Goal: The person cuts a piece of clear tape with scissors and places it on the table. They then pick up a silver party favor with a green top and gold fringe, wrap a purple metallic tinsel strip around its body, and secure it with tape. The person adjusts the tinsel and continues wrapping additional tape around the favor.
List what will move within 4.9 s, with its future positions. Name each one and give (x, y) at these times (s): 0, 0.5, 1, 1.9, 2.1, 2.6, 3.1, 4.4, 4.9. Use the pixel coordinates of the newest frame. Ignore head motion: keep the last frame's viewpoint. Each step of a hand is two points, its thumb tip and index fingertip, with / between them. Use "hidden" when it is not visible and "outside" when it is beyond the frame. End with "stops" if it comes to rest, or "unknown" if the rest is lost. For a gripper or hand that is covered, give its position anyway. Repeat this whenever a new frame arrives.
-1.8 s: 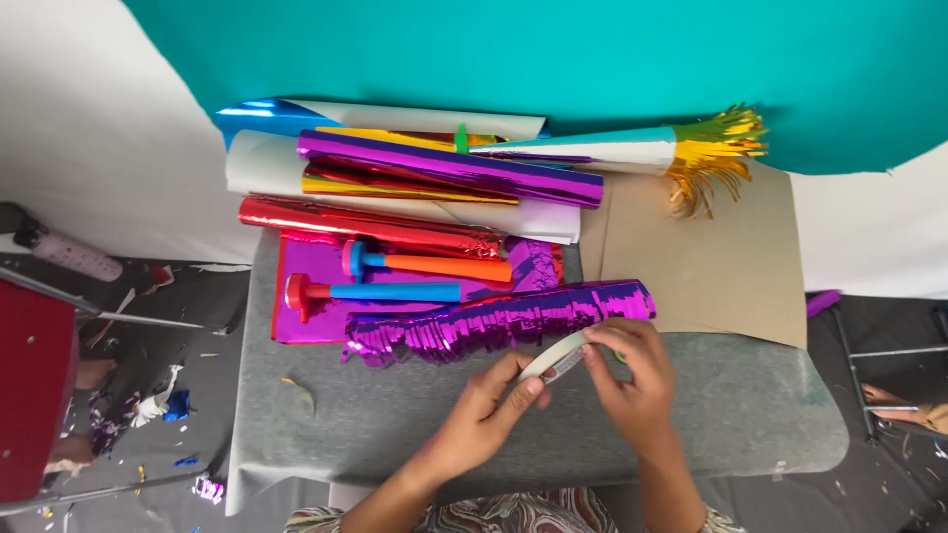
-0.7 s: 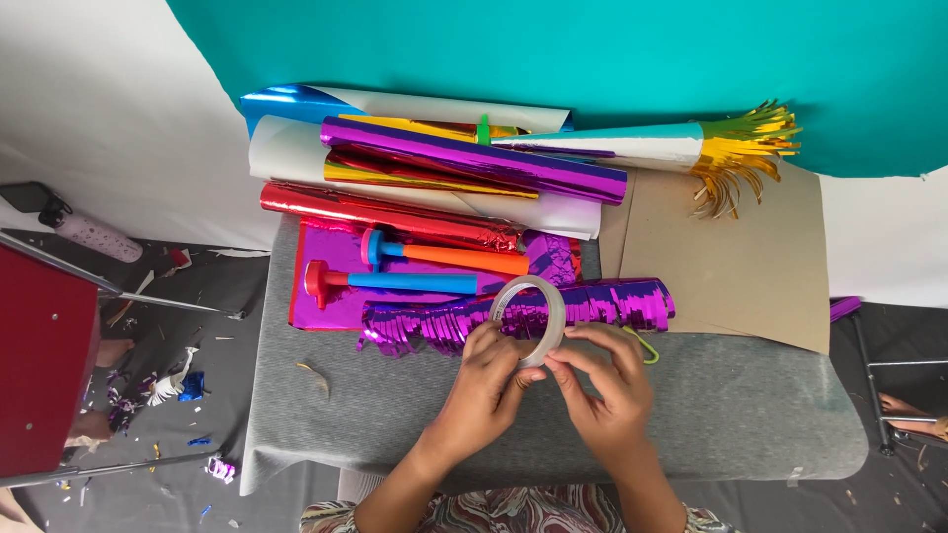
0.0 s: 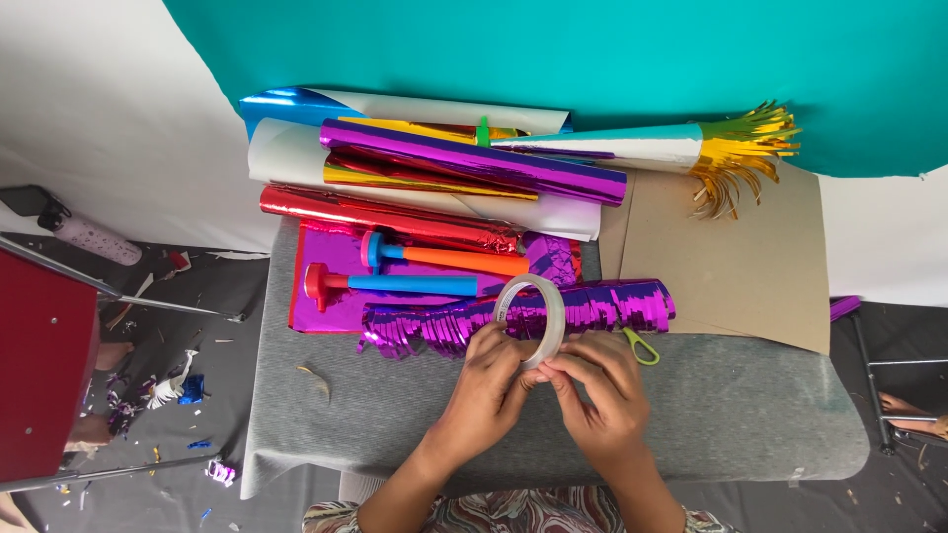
roll of clear tape: (529, 320) (528, 321) (528, 320) (529, 323) (531, 323) (524, 322) (525, 323) (525, 348) (533, 375)
left hand: (543, 373)/(543, 358) (548, 374)/(549, 354) (559, 371)/(553, 352) (558, 380)/(556, 357) (558, 375)/(557, 355) (551, 372)/(549, 357) (550, 370)/(550, 358) (549, 372)/(512, 304) (555, 375)/(547, 343)
right hand: (547, 370)/(550, 358) (551, 367)/(557, 356) (572, 350)/(566, 350) (574, 360)/(564, 362) (578, 354)/(568, 358) (570, 354)/(560, 356) (567, 351)/(563, 353) (580, 339)/(563, 351) (556, 315)/(563, 325)

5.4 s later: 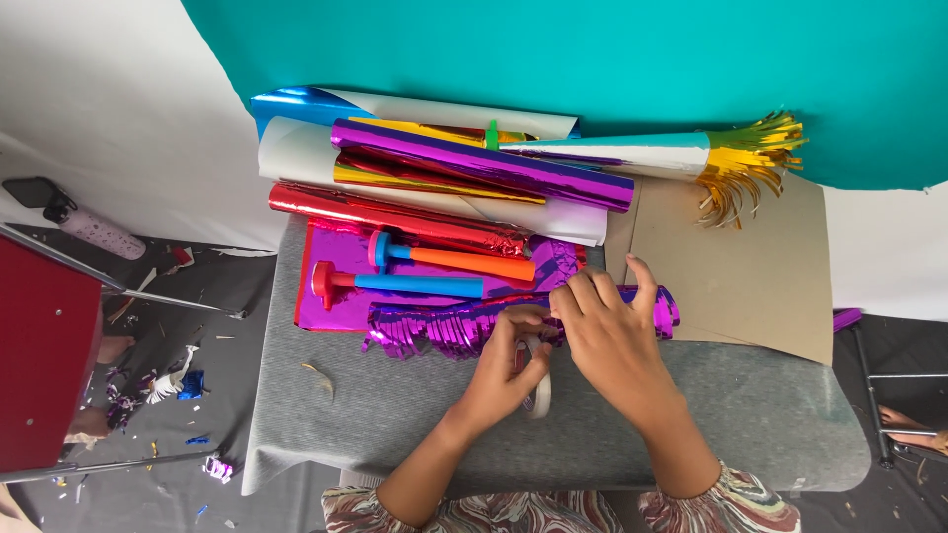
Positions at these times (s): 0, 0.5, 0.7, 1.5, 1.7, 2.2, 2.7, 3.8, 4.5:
roll of clear tape: (536, 376) (529, 377) (535, 379) (539, 386) (537, 384) (540, 386) (538, 390) stops
green-handled scissors: (649, 354) (649, 354) (649, 354) (653, 386) (670, 402) (628, 376) (593, 353) (595, 391) (593, 382)
left hand: (542, 346)/(538, 324) (551, 349)/(557, 323) (552, 361)/(557, 327) (548, 365)/(556, 332) (547, 363)/(556, 330) (550, 365)/(559, 331) (549, 367)/(559, 331) (553, 370)/(542, 308) (552, 373)/(527, 303)
right hand: (553, 303)/(564, 305) (626, 296)/(642, 271) (662, 344)/(659, 336) (674, 421)/(656, 361) (683, 433)/(676, 390) (630, 412)/(623, 366) (603, 397)/(608, 359) (606, 427)/(625, 399) (554, 317)/(551, 315)

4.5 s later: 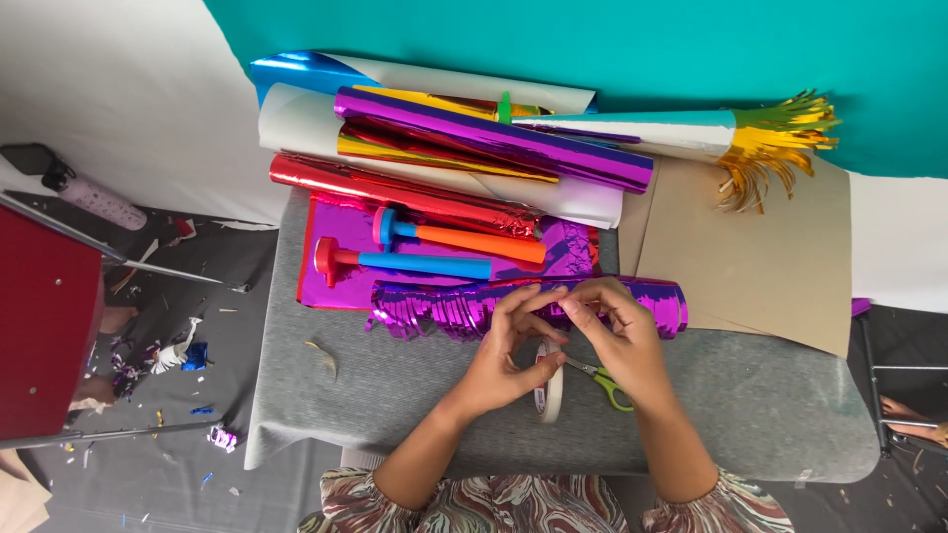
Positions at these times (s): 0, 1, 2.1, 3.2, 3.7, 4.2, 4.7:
green-handled scissors: (601, 382) (601, 382) (601, 382) (601, 382) (620, 378) (624, 363) (628, 361)
left hand: (562, 360)/(540, 288) (571, 356)/(543, 283) (568, 357)/(543, 290) (563, 339)/(579, 314) (562, 343)/(578, 312) (562, 343)/(580, 315) (566, 347)/(586, 323)
right hand: (567, 303)/(564, 301) (540, 431)/(536, 424) (591, 351)/(596, 333) (623, 335)/(628, 298) (629, 403)/(627, 377) (636, 395)/(633, 357) (634, 382)/(628, 357)

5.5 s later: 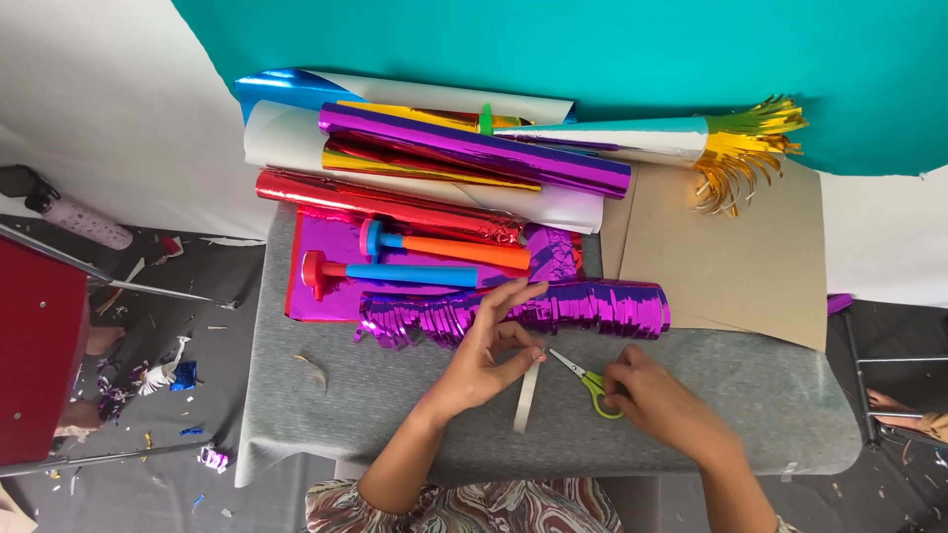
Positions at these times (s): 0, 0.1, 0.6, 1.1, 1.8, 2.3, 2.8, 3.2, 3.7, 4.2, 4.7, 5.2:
roll of clear tape: (527, 395) (529, 397) (535, 400) (536, 389) (538, 421) (540, 424) (543, 415) (527, 407) (532, 406) (531, 406) (532, 410) (519, 414)
green-handled scissors: (590, 382) (593, 385) (590, 395) (590, 395) (590, 395) (590, 395) (590, 395) (590, 395) (595, 391) (626, 394) (604, 375) (622, 359)
left hand: (539, 354)/(526, 284) (542, 357)/(528, 287) (541, 352)/(537, 291) (540, 350)/(539, 287) (550, 386)/(550, 323) (553, 377)/(545, 333) (548, 377)/(549, 349) (542, 371)/(561, 338) (543, 366)/(556, 333) (541, 362)/(556, 335) (545, 371)/(566, 339) (540, 373)/(555, 322)
right hand: (610, 397)/(615, 405) (594, 381)/(589, 375) (565, 346)/(566, 346) (518, 398)/(534, 407) (593, 330)/(588, 336) (555, 361)/(559, 362) (571, 348)/(568, 343) (569, 340)/(579, 296) (613, 412)/(609, 392) (621, 445)/(623, 374) (603, 411)/(608, 376) (637, 385)/(628, 372)

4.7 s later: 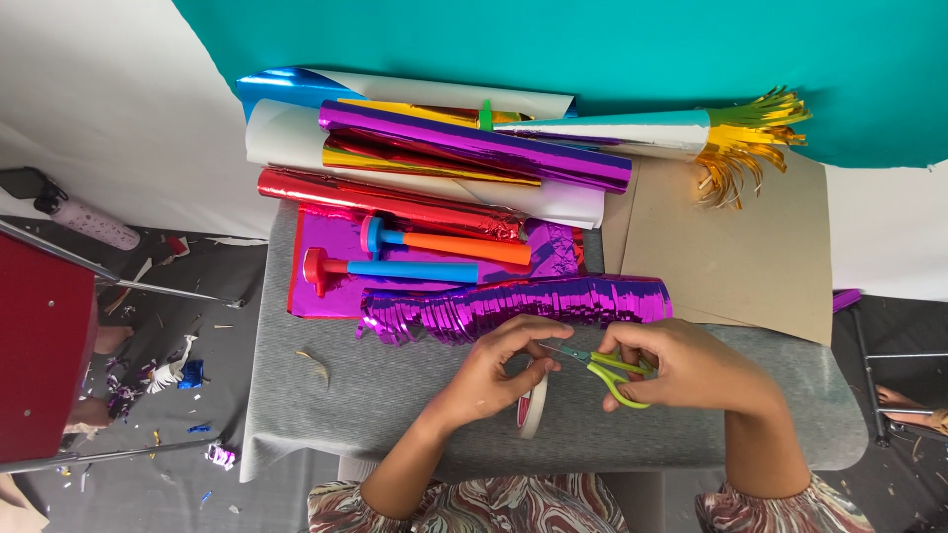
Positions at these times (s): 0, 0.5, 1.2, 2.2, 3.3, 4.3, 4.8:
roll of clear tape: (532, 403) (524, 408) (535, 386) (697, 293) (723, 258) stops
green-handled scissors: (604, 369) (620, 352) (585, 353) stops
left hand: (547, 365)/(567, 333) (542, 367)/(556, 317) (549, 355)/(546, 310) (470, 333)/(469, 270) (495, 313)/(478, 264) (464, 394)/(476, 372) unknown
right hand: (605, 405)/(610, 370) (640, 379)/(631, 366) (542, 434)/(538, 410) (695, 336)/(708, 301) (489, 424)/(494, 425) (536, 352)/(557, 357) (649, 161)/(652, 125)

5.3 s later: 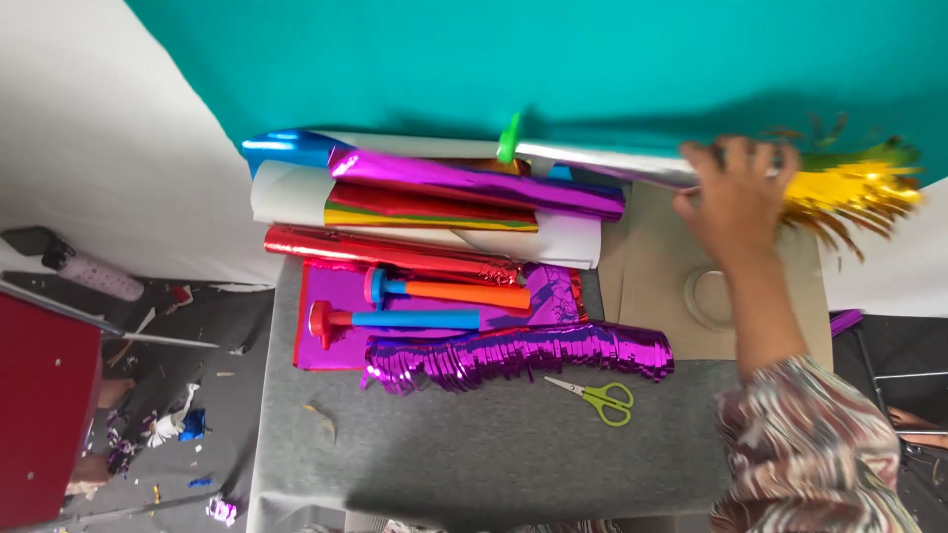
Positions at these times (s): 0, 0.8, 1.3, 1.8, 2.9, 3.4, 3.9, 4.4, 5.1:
silver party horn with green top and gold fringe: (696, 170) (372, 363) (393, 355) (495, 326) (513, 332) (510, 343) (526, 349) (545, 359) (575, 325)
purple metallic tinsel strip: (515, 352) (559, 350) (568, 358) (636, 384) (572, 366) (575, 361) (581, 369) (584, 380) (570, 366)
right hand: (677, 198)/(688, 155) (477, 335)/(475, 333) (491, 370)/(489, 355) (643, 394)/(611, 370) (558, 325)/(551, 322) (544, 313)/(542, 308) (557, 325)/(559, 325) (565, 332)/(571, 302) (562, 358)/(573, 301)

